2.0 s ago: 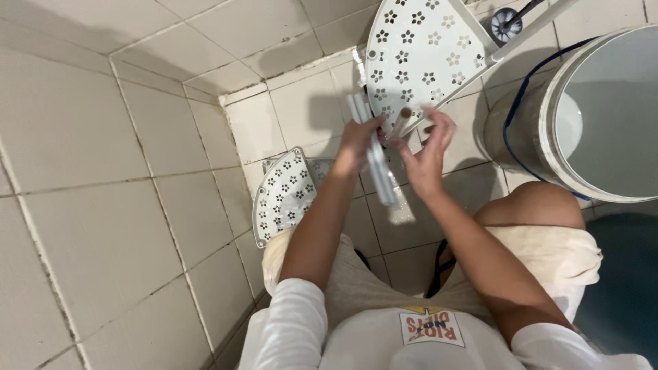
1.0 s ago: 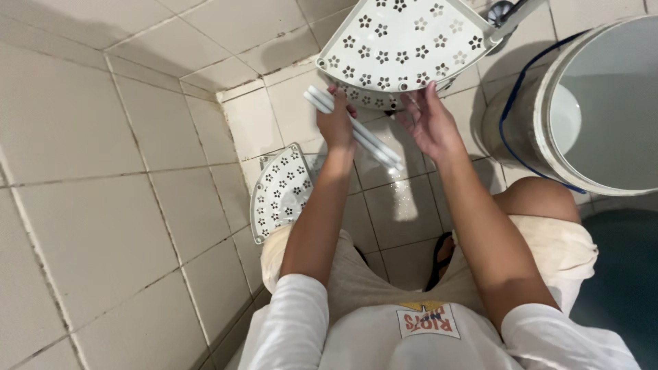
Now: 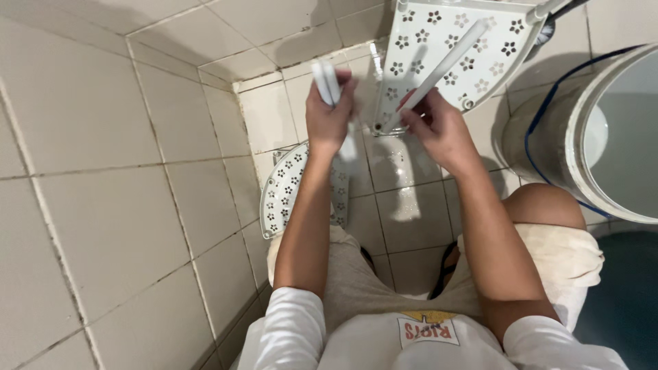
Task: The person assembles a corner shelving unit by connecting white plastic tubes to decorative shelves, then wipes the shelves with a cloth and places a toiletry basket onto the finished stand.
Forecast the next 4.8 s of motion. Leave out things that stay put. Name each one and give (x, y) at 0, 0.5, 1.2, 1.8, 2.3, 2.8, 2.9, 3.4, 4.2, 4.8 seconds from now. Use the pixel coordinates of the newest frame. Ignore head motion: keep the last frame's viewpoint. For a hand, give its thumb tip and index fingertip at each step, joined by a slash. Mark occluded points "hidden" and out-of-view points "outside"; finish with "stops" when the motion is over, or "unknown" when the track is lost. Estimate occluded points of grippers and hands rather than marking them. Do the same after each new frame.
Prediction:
white corner shelf stand: (452, 53) (452, 59) (407, 83) stops
white flower-pattern corner shelf: (286, 190) (286, 190) (286, 190) (286, 190) (317, 158) (335, 162) (347, 172) (372, 168) (390, 126) (438, 7)
bunch of white plastic tubes: (333, 101) (356, 154) (293, 154) (269, 145) (290, 128) (299, 143) (306, 150) (315, 141) (241, 171) (285, 144)
white plastic tube: (437, 74) (373, 123) (314, 160) (314, 160) (314, 160) (314, 160) (314, 160) (314, 160) hidden hidden
left hand: (352, 83)/(348, 70) (377, 121)/(384, 121) (299, 118)/(294, 107) (284, 144)/(275, 134) (302, 134)/(281, 116) (330, 141)/(326, 108) (333, 150)/(337, 123) (343, 154)/(333, 134) (281, 175)/(282, 136) (286, 99)/(304, 73)
right hand: (404, 117)/(404, 107) (384, 126)/(392, 117) (355, 179)/(357, 169) (341, 191)/(345, 186) (353, 161)/(359, 157) (369, 156)/(379, 132) (402, 154)/(399, 146) (434, 115)/(444, 102) (533, 73)/(516, 73) (495, 35)/(467, 49)

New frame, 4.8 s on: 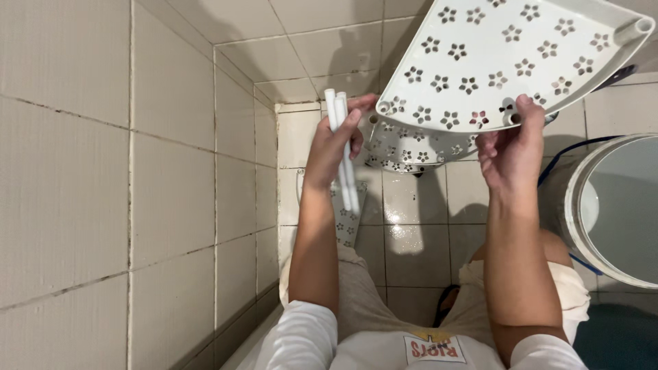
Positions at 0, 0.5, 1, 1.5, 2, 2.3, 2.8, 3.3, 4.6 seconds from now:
white corner shelf stand: (422, 149) (422, 149) (422, 149) (422, 149) (425, 151) (427, 141) (396, 137) (391, 139) (354, 113)
white flower-pattern corner shelf: (504, 62) (464, 63) (458, 63) (459, 71) (485, 81) (482, 78) (384, 61) (384, 62) (353, 85)
bunch of white plastic tubes: (342, 149) (355, 145) (352, 149) (348, 136) (359, 128) (338, 131) (439, 173) (433, 173) (359, 206)
left hand: (356, 113)/(370, 99) (373, 107)/(378, 117) (370, 105)/(373, 118) (378, 115)/(373, 118) (383, 113)/(382, 117) (350, 100)/(330, 92) (468, 155)/(453, 131) (455, 138)/(457, 131) (401, 185)/(400, 173)
right hand: (522, 97)/(499, 105) (517, 97)/(485, 110) (460, 129)/(439, 117) (383, 133)/(373, 123) (397, 138)/(391, 127) (558, 144)/(560, 135) (490, 142)/(494, 118) (472, 109)/(468, 80) (437, 108)/(449, 79)

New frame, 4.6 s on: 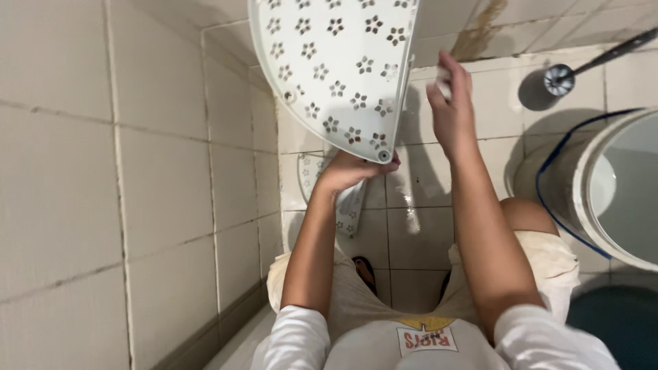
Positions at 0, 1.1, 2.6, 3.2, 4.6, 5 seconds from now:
white corner shelf stand: (339, 98) (448, 60) (454, 98) stops
white flower-pattern corner shelf: (337, 67) (472, 19) (461, 40) stops
bunch of white plastic tubes: (352, 193) (414, 136) (393, 145) (489, 170) (309, 128) (341, 112)
white plastic tube: hidden hidden hidden hidden (399, 49) (432, 12)
left hand: (394, 170)/(393, 158) (440, 126)/(428, 105) (426, 142)/(403, 129) (531, 131)/(522, 130) (318, 105)/(318, 80) (355, 89)/(371, 95)
right hand: (431, 88)/(444, 56) (495, 104)/(471, 90) (386, 197)/(392, 163) (602, 90)/(608, 79) (373, 106)/(370, 96) (401, 48)/(397, 45)

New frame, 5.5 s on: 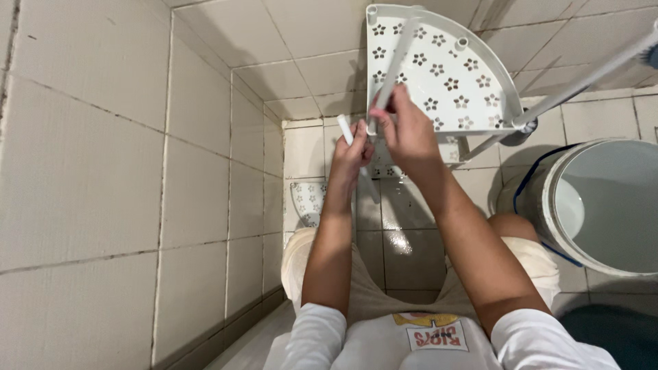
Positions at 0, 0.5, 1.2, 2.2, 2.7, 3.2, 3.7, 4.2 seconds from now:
white corner shelf stand: (437, 113) (448, 104) (358, 135) (403, 108) (402, 100) (415, 93) (414, 117) (414, 117)
white flower-pattern corner shelf: (437, 77) (447, 79) (360, 127) (406, 93) (406, 85) (418, 78) (432, 74) (432, 74)
white flower-pattern corner shelf: (311, 203) (311, 203) (311, 203) (311, 203) (311, 203) (311, 203) (311, 203) (294, 228)
bunch of white plastic tubes: (357, 154) (369, 160) (419, 161) (516, 105) (456, 107) (488, 134) stops
white plastic tube: (586, 77) (586, 77) (359, 19) (379, 19) (372, 21) hidden hidden hidden
white plastic tube: (395, 67) (386, 91) (444, 76) (506, 45) (499, 37) hidden hidden hidden
left hand: (362, 122)/(370, 131) (372, 132)/(381, 139) (429, 162)/(425, 158) (459, 161)/(422, 110) (431, 186)/(420, 164) (447, 174)/(447, 148) (313, 178)/(303, 165) (280, 220)/(271, 214)
right hand: (374, 108)/(381, 94) (389, 140)/(404, 118) (421, 159)/(433, 132) (450, 167)/(445, 153) (425, 168)/(427, 154) (433, 176)/(451, 158) (353, 241)/(358, 242) (365, 243)/(364, 254)

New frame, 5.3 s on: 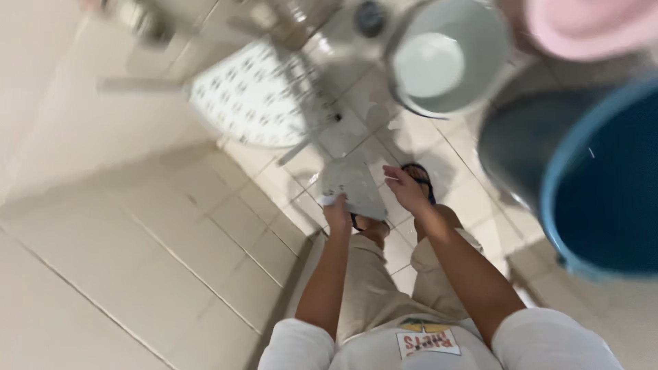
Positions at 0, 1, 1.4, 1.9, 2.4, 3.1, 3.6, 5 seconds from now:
white flower-pattern corner shelf: (352, 187) outside outside outside outside outside outside hidden
beige plastic water dipper: hidden (532, 168) (541, 170) (562, 156) (526, 151) (597, 142) (429, 84) (558, 178)
left hand: (340, 193)/(337, 190) (518, 115)/(511, 93) (513, 111)/(506, 92) (512, 112)/(497, 97) (488, 133)/(479, 123) (492, 204)/(485, 190) (469, 203)/(460, 189) (464, 221)/(444, 210)
right hand: (389, 181)/(388, 167) (502, 149)/(506, 139) (510, 146)/(513, 131) (541, 165)/(551, 160) (552, 173)/(537, 182) (609, 242)/(617, 203) (451, 188)/(449, 171) (515, 207)/(485, 198)

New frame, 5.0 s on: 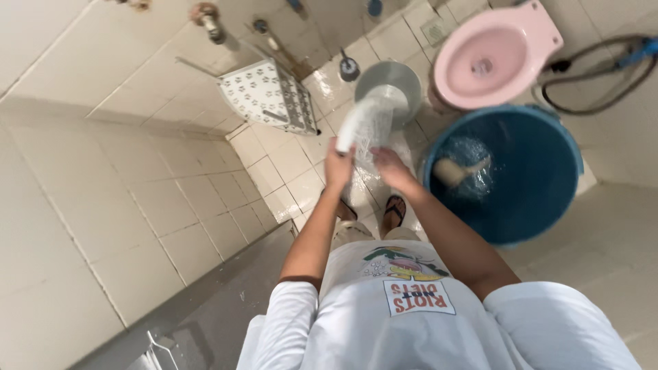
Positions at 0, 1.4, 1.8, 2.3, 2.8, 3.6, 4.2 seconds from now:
white corner shelf stand: (267, 98) (267, 98) (267, 98) (267, 98) (279, 113) (287, 115) (285, 112)
white flower-pattern corner shelf: (365, 128) (239, 112) (244, 114) (251, 101) (250, 99) (257, 101) (258, 99)
left hand: (350, 142)/(345, 141) (175, 137)/(170, 119) (200, 138)/(197, 119) (212, 113)/(204, 107) (213, 114)/(202, 107) (259, 129)/(255, 125) (260, 128)/(254, 125)
right hand: (383, 145)/(375, 147) (301, 130)/(306, 128) (310, 102)/(296, 111) (302, 114)/(303, 112) (302, 115)/(301, 114) (305, 120)/(304, 123) (307, 122)/(308, 125)

